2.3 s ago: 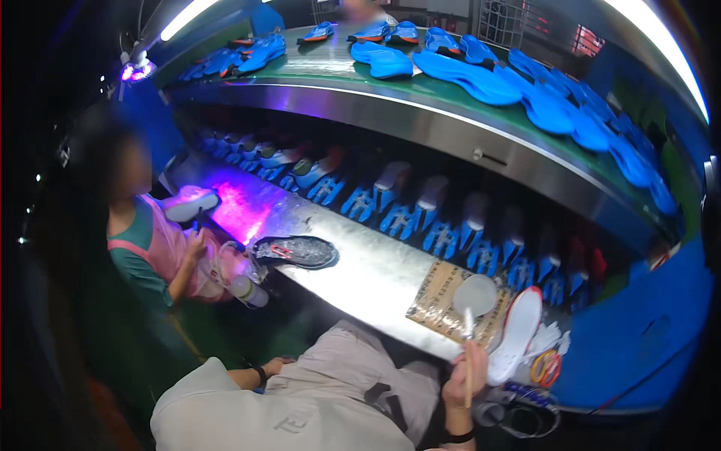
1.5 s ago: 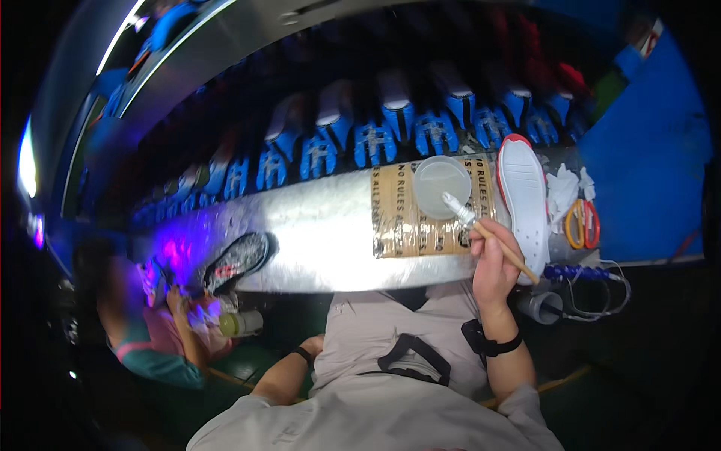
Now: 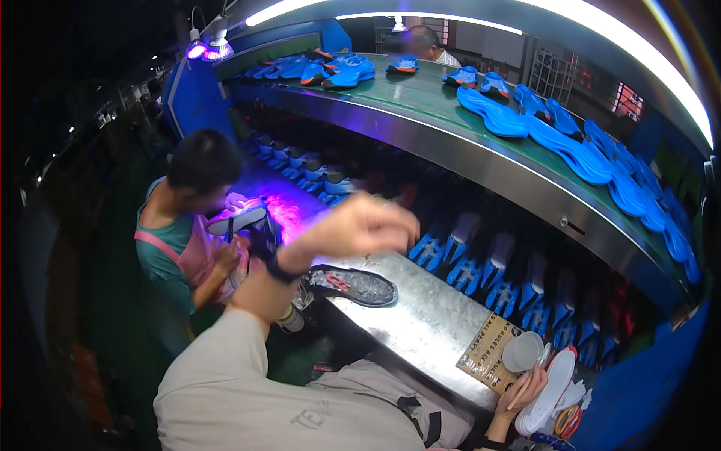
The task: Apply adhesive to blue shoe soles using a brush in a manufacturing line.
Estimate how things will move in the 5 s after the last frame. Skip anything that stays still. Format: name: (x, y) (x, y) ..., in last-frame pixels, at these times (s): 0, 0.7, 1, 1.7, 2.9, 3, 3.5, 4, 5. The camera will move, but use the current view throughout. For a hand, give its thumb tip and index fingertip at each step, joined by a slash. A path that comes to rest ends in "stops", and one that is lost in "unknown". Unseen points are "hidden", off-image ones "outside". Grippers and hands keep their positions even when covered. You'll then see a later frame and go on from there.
wooden-handled brush with white tip: (527, 381) (525, 384) (525, 377) (554, 381) (500, 366) (498, 366) (506, 365) (489, 376) (493, 392)
blue shoe sole: (349, 74) (342, 75) (346, 75) (370, 90) (429, 357) (428, 358) (425, 359) (426, 351) (430, 325)
left hand: (396, 240)/(406, 231) (342, 86)/(326, 83) (340, 85)/(330, 91) (327, 95)/(317, 92) (411, 361)/(437, 343) (410, 363)/(436, 345) (407, 363)/(435, 347) (406, 363)/(433, 335) (412, 327)/(433, 296)
right hand: (529, 377)/(537, 366) (528, 376)/(538, 366) (526, 374)/(536, 363) (549, 373)/(551, 367) (491, 360)/(493, 352) (487, 360)/(489, 353) (495, 357)/(495, 352) (471, 372)/(470, 366) (485, 387)/(481, 381)

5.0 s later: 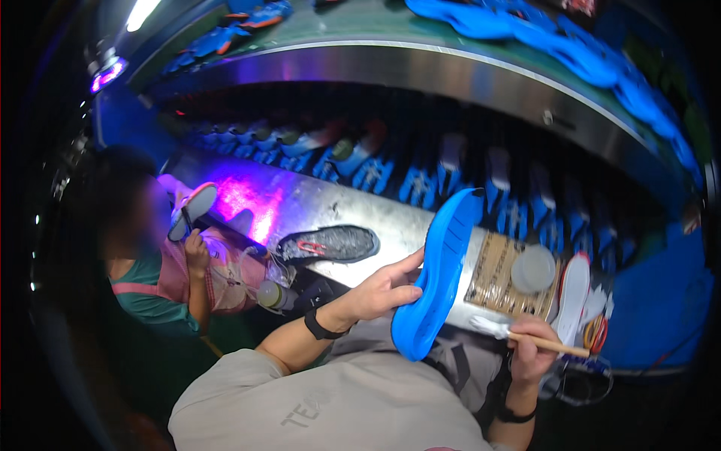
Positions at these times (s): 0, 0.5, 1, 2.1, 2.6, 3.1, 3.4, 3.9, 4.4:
wooden-handled brush with white tip: (530, 339) (534, 318) (484, 319) (481, 318) (487, 306) (561, 282) (572, 285) (519, 297) (505, 298)
blue shoe sole: (439, 274) (388, 5) stops
blue shoe sole: hidden outside hidden hidden (313, 12) (389, 142) (412, 264) (433, 277) (438, 281)
left hand: (421, 288)/(434, 241) outside/(334, 0) (333, 8)/(331, 1) outside (309, 1)/outside (392, 176)/(392, 153) (388, 263)/(425, 267) (416, 321)/(429, 274) (420, 330)/(434, 279)
right hand: (519, 336)/(513, 328) (526, 315)/(522, 309) (475, 310)/(479, 299) (473, 308)/(478, 297) (480, 300)/(484, 291) (550, 277)/(548, 277) (561, 277)/(560, 275) (512, 293)/(507, 285) (491, 293)/(488, 285)

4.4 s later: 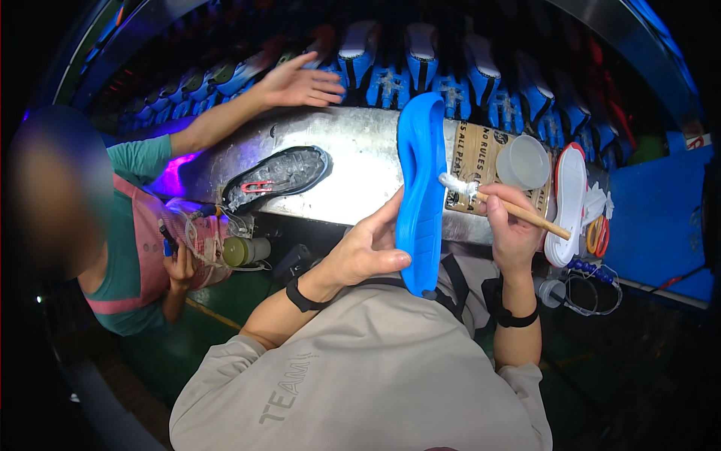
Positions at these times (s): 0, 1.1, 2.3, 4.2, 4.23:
wooden-handled brush with white tip: (506, 205) (500, 230) (543, 241) (564, 185) (564, 187)
blue shoe sole: (420, 194) (410, 172) (389, 116) hidden hidden
left hand: (409, 260)/(415, 190) (401, 247)/(406, 170) (315, 167)/(412, 124) (335, 174)/(365, 173) (341, 190)/(385, 176)
right hand: (488, 200)/(484, 190) (479, 226)/(474, 220) (544, 237)/(532, 229) (551, 172)/(548, 170) (550, 174)/(547, 171)

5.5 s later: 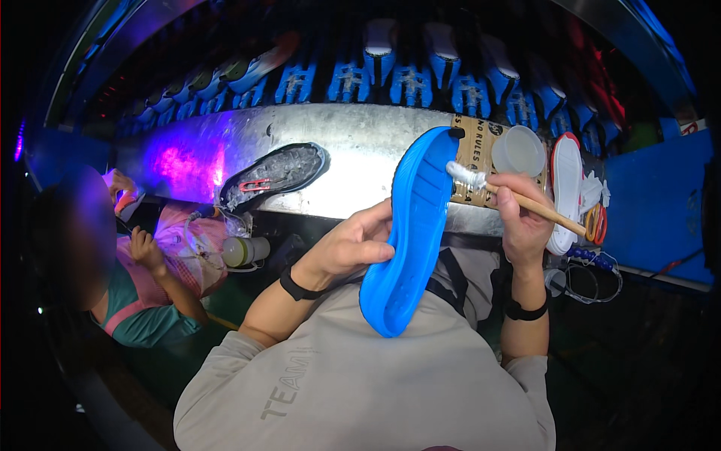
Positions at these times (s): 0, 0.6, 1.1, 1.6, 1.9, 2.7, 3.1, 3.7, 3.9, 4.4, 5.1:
wooden-handled brush with white tip: (517, 198) (508, 221) (506, 254) (536, 252) (535, 241) (567, 222) (567, 169) (565, 179) (554, 188) (553, 186) (494, 188)
blue shoe sole: (410, 231) (414, 209) (412, 211) (401, 179) outside outside hidden hidden hidden hidden hidden
blue shoe sole: hidden hidden hidden hidden hidden outside outside (354, 161) (370, 165) (372, 161) (403, 176)
left hand: (395, 254)/(421, 201) (397, 245)/(411, 172) (398, 241)/(411, 167) (389, 216)/(395, 138) unknown
right hand: (500, 191)/(492, 183) (490, 215)/(483, 208) (481, 249)/(477, 243) (529, 249)/(516, 239) (528, 239)/(515, 228) (548, 207)/(545, 201) (555, 161)/(553, 162) (553, 168)/(550, 164) (542, 176)/(536, 170) (542, 174)/(535, 164) (477, 180)/(472, 167)

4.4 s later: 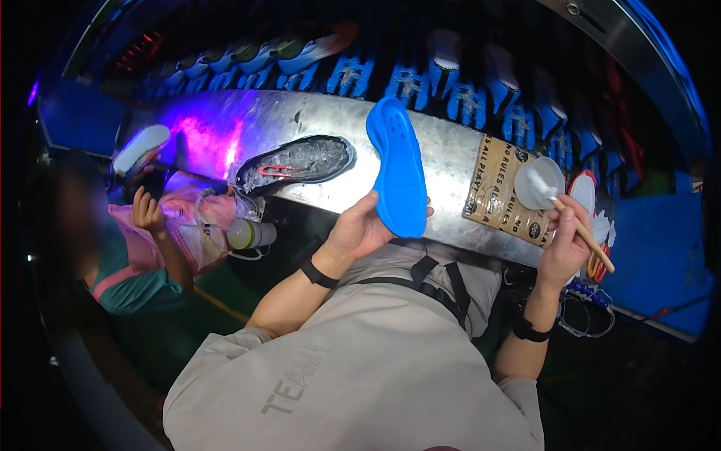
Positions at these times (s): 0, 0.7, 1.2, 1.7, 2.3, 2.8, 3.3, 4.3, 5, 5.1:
wooden-handled brush with white tip: (572, 221) (524, 215) (509, 237) (505, 245) (499, 258) (500, 257) (517, 234) (490, 228) (497, 223) (521, 229)
blue shoe sole: (399, 168) (429, 188) (431, 190) (419, 178) (410, 165) (410, 161) (393, 152) outside stops
left hand: (378, 187)/(413, 175) (415, 251)/(426, 185) (414, 248)/(430, 188) (399, 237)/(426, 183) (397, 236)/(418, 167) (397, 245)/(415, 166) (378, 230)/(414, 175) outside (122, 1)/(110, 22) (118, 19)/(106, 31)
right hand: (565, 209)/(560, 198) (510, 206)/(507, 192) (489, 229)/(484, 221) (485, 239)/(479, 232) (477, 250)/(472, 246) (480, 248)/(474, 240) (507, 226)/(505, 215) (486, 224)/(484, 213) (491, 221)/(488, 211) (513, 218)/(511, 209)

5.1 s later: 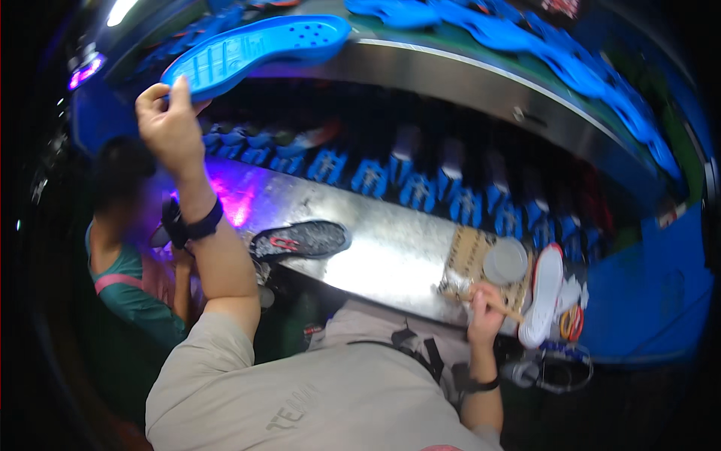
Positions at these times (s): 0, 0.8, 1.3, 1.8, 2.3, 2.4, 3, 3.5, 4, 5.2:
wooden-handled brush with white tip: (487, 301) (523, 285) (489, 287) (494, 284) (483, 297) (481, 296) (474, 322) (498, 303) (451, 299) (445, 306)
blue shoe sole: (250, 52) (410, 305) (410, 304) (409, 306) (410, 295) (410, 294) (403, 284) (376, 258) (344, 232) (318, 16)
left hand: (186, 76)/(172, 80) (396, 311)/(418, 286) (399, 307)/(419, 277) (396, 308)/(420, 282) (396, 306)/(415, 267) (394, 306)/(413, 264) (390, 293)/(409, 258) (356, 249)/(395, 247) (326, 229)/(372, 229) (283, 10)/outside
right hand: (479, 293)/(478, 285) (515, 280)/(511, 276) (476, 283)/(474, 277) (480, 279)/(477, 272) (465, 294)/(460, 290) (465, 292)/(461, 289) (455, 317)/(451, 313) (490, 302)/(483, 291) (443, 294)/(443, 284) (438, 301)/(440, 291)

